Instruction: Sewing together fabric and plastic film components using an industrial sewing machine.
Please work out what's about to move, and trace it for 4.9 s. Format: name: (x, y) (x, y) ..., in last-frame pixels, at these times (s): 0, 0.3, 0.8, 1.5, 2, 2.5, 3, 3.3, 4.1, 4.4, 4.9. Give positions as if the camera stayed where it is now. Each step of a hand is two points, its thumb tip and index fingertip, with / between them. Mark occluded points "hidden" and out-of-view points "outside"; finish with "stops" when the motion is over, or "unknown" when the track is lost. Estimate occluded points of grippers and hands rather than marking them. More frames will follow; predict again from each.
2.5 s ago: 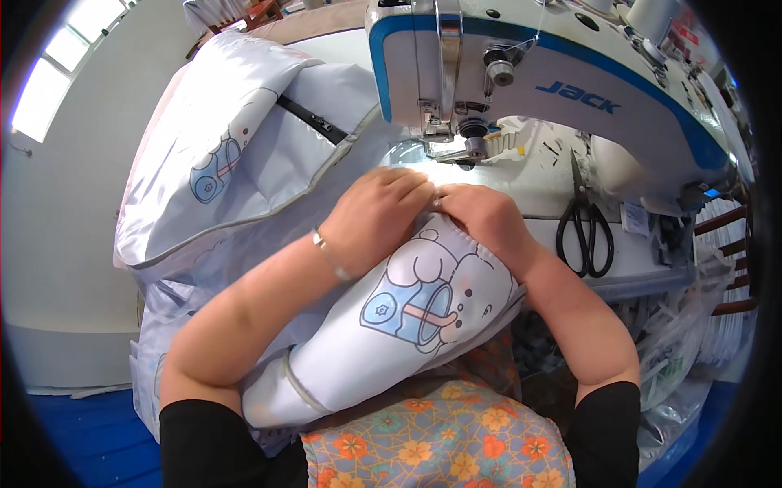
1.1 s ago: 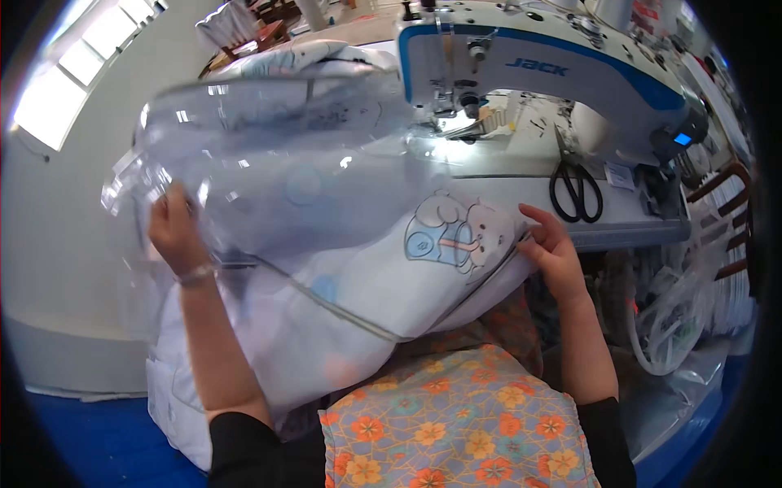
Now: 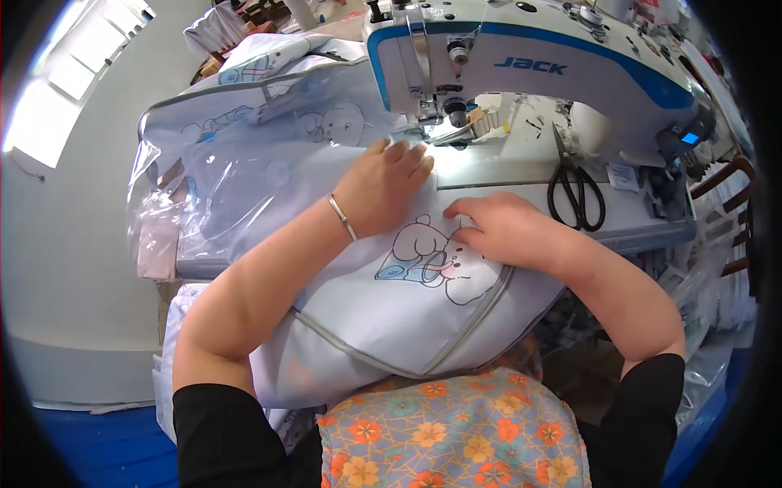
white bear-print fabric cover: (330, 244) (336, 234) (335, 230) (332, 236) (335, 220) (335, 214) (343, 211) (330, 206) (341, 216) (334, 207) (339, 204)
clear plastic film: (238, 183) (252, 186) (254, 189) (249, 192) (257, 187) (255, 165) (249, 151) (252, 156) (248, 149) (250, 148) (251, 155)
left hand: (413, 192)/(429, 157) (421, 199)/(439, 165) (421, 202)/(428, 174) (424, 191)/(429, 176) (433, 195)/(435, 178) (418, 173)/(426, 162) (403, 153)/(408, 146) (414, 169)/(411, 172) (396, 144)/(403, 136) (410, 155)/(409, 151) (411, 163)/(413, 154)
right hand: (462, 233)/(454, 211) (467, 239)/(454, 224) (468, 223)/(452, 215) (485, 211)/(472, 198) (481, 216)/(467, 207) (463, 198)/(448, 187) (449, 193)/(427, 175) (446, 192)/(431, 176) (447, 190)/(436, 173) (448, 189)/(436, 174) (445, 194)/(435, 180)

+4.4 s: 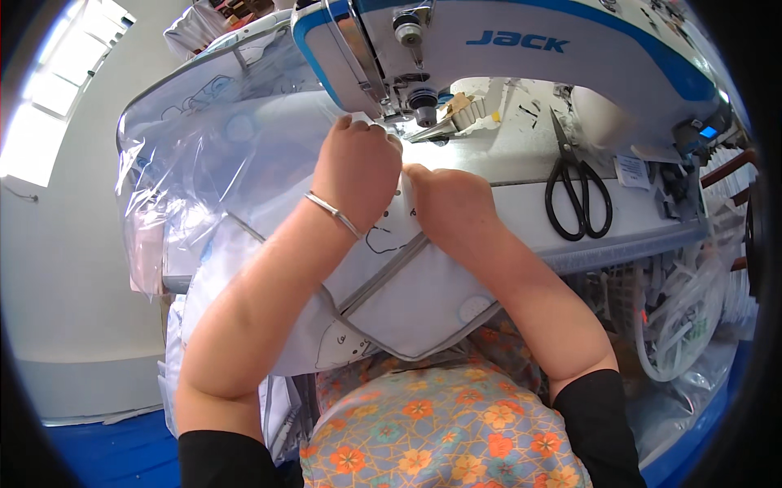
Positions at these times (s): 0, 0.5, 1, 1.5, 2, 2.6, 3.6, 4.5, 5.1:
white bear-print fabric cover: (299, 220) (304, 217) (299, 211) (297, 210) (306, 207) (303, 209) (280, 202) (259, 192) (240, 213)
clear plastic film: (208, 165) (210, 172) (221, 174) (220, 171) (221, 167) (233, 150) (233, 150) (223, 103) (242, 257)
left hand: (380, 155)/(380, 150) (383, 163)/(385, 152) (390, 172)/(386, 169) (389, 168)/(388, 168) (392, 175)/(396, 171) (316, 286)/(276, 247) (240, 199)/(235, 176) (217, 151)/(209, 136) (287, 455)/(293, 443)
right hand: (427, 191)/(412, 173) (423, 197)/(411, 181) (428, 198)/(413, 178) (426, 189)/(415, 178) (420, 200)/(416, 193) (418, 181)/(416, 173) (389, 372)/(372, 359) (312, 285)/(299, 243) (325, 274)/(309, 241)

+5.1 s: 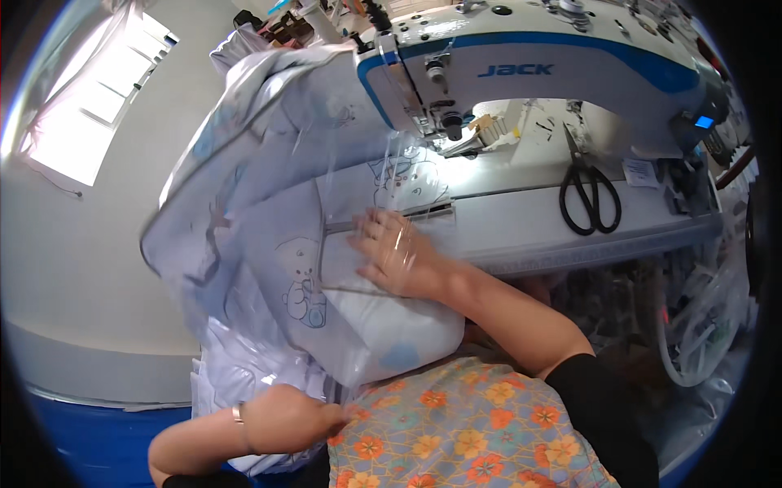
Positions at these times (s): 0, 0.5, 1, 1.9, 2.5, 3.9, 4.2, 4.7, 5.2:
white bear-print fabric cover: (299, 213) (305, 237) (314, 217) (318, 192) (292, 185) (303, 207) (307, 205) (339, 190) (369, 211)
clear plastic film: (312, 232) (365, 293) (379, 265) (384, 224) (348, 235) (361, 251) (365, 243) (377, 243) (414, 228)
left hand: (319, 428)/(327, 417) (453, 240)/(428, 224) (435, 217)/(434, 211) (372, 251)/(352, 222) (351, 191)/(350, 155) (430, 202)/(430, 173) (438, 211)/(437, 179) (425, 194)/(432, 178) (387, 287)/(408, 255)
right hand: (370, 269)/(358, 240) (416, 291)/(415, 296) (470, 265)/(440, 249) (469, 271)/(429, 253) (378, 269)/(347, 235) (423, 295)/(398, 278) (437, 287)/(416, 272) (485, 274)/(468, 257) (705, 328)/(705, 331)

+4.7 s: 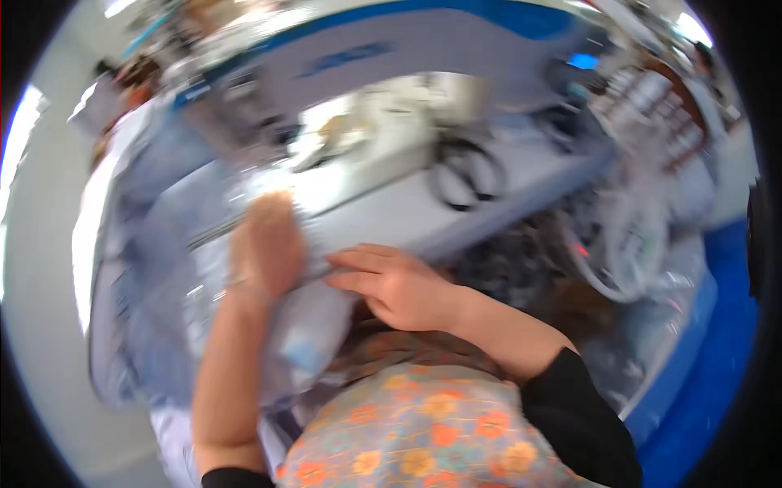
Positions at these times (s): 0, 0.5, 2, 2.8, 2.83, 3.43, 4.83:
white bear-print fabric cover: (195, 250) (225, 268) (177, 305) (177, 305) (177, 305) (164, 273) (178, 272)
clear plastic film: (250, 293) (266, 269) (250, 302) (203, 330) (199, 326) (257, 301) (260, 308)
pale fabric ribbon strip: hidden (618, 252) (374, 298) (326, 363) (325, 365) (313, 272) (310, 262)
left hand: (284, 222)/(287, 203) (276, 337)/(282, 298) (344, 314)/(351, 314) (358, 335)/(362, 312) (343, 321)/(345, 296) (269, 233)/(274, 227) (275, 196)/(269, 198)
right hand: (372, 286)/(346, 275) (625, 242)/(625, 243) (392, 278)/(397, 287) (214, 347)/(221, 369) (208, 337)/(216, 361) (332, 278)/(322, 259) (319, 264)/(305, 254)

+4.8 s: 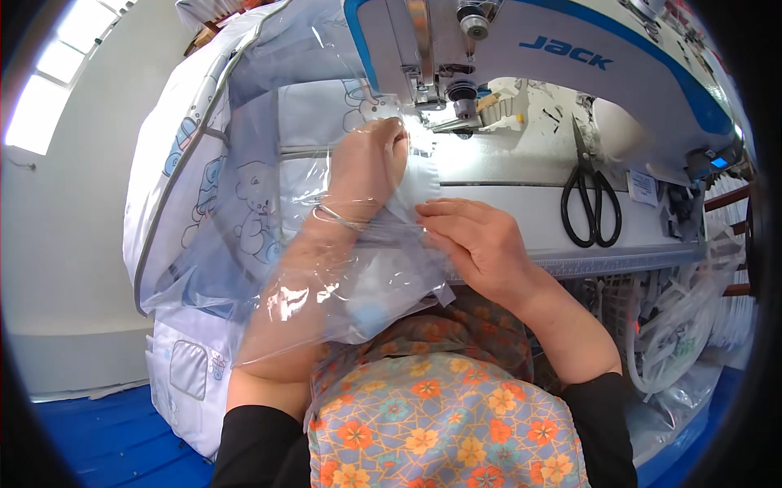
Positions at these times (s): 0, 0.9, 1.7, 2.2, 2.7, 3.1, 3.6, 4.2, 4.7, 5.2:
white bear-print fabric cover: (275, 183) (270, 189) (271, 185) (265, 175) (263, 174) (264, 174) (269, 167) (276, 160) (268, 170) (262, 173)
clear plastic film: (342, 250) (336, 253) (340, 241) (349, 237) (355, 235) (357, 230) (359, 231) (360, 230) (349, 220) (339, 212)
pale fabric ribbon strip: (415, 226) (342, 170) (312, 158) (308, 150) (309, 148) (306, 143) (307, 136) (318, 124) (297, 95) (297, 95)
left hand: (407, 144)/(399, 142) (289, 185)/(266, 151) (417, 177)/(426, 150) (414, 176)/(423, 148) (407, 172)/(418, 140) (409, 169)/(419, 147) (418, 175)/(424, 148) (414, 172)/(417, 149) (413, 243)/(423, 209) (421, 214)/(426, 199)
right hand: (435, 235)/(425, 219) (432, 190)/(427, 182) (443, 276)/(417, 251) (448, 246)/(433, 201) (456, 146)/(441, 135) (463, 139)/(446, 131) (466, 145)/(462, 125) (486, 106)/(485, 95) (448, 298)/(433, 284) (429, 267)/(416, 253)

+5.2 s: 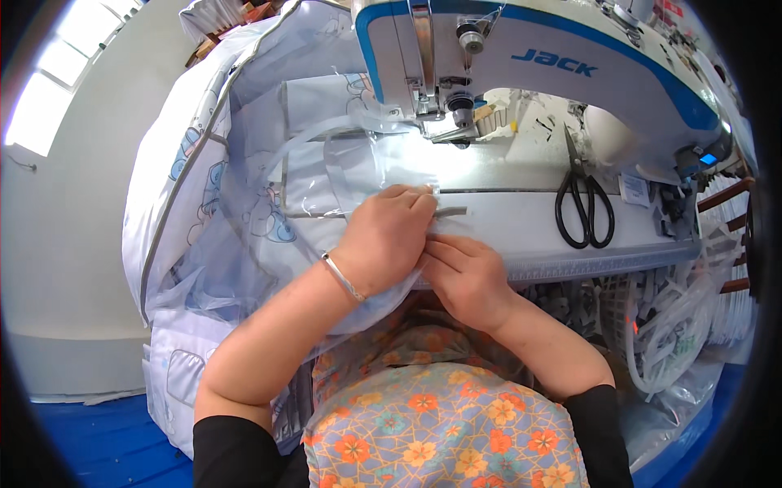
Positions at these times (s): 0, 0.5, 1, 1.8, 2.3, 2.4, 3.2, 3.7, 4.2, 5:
white bear-print fabric cover: (271, 177) (271, 170) (268, 169) (253, 172) (256, 186) (256, 188) (261, 180) (267, 210) (278, 200) (285, 185)
clear plastic film: (342, 220) (343, 211) (327, 207) (303, 236) (329, 235) (327, 240) (336, 228) (347, 258) (359, 249) (361, 238)
left hand: (422, 220)/(426, 206) (381, 199)/(388, 171) (288, 209)/(267, 175) (258, 197)/(239, 172) (343, 221)/(347, 169) (345, 226)/(362, 182) (406, 238)/(398, 227) (413, 226)/(422, 175) (416, 206)/(425, 167) (419, 197)/(428, 156)
right hand: (430, 271)/(417, 258) (432, 224)/(418, 207) (324, 252)/(319, 203) (334, 311)/(336, 312) (334, 336)/(337, 334) (347, 359)/(350, 356) (383, 330)/(367, 318) (383, 344)/(371, 336) (382, 334)/(375, 324) (389, 314)/(379, 310)

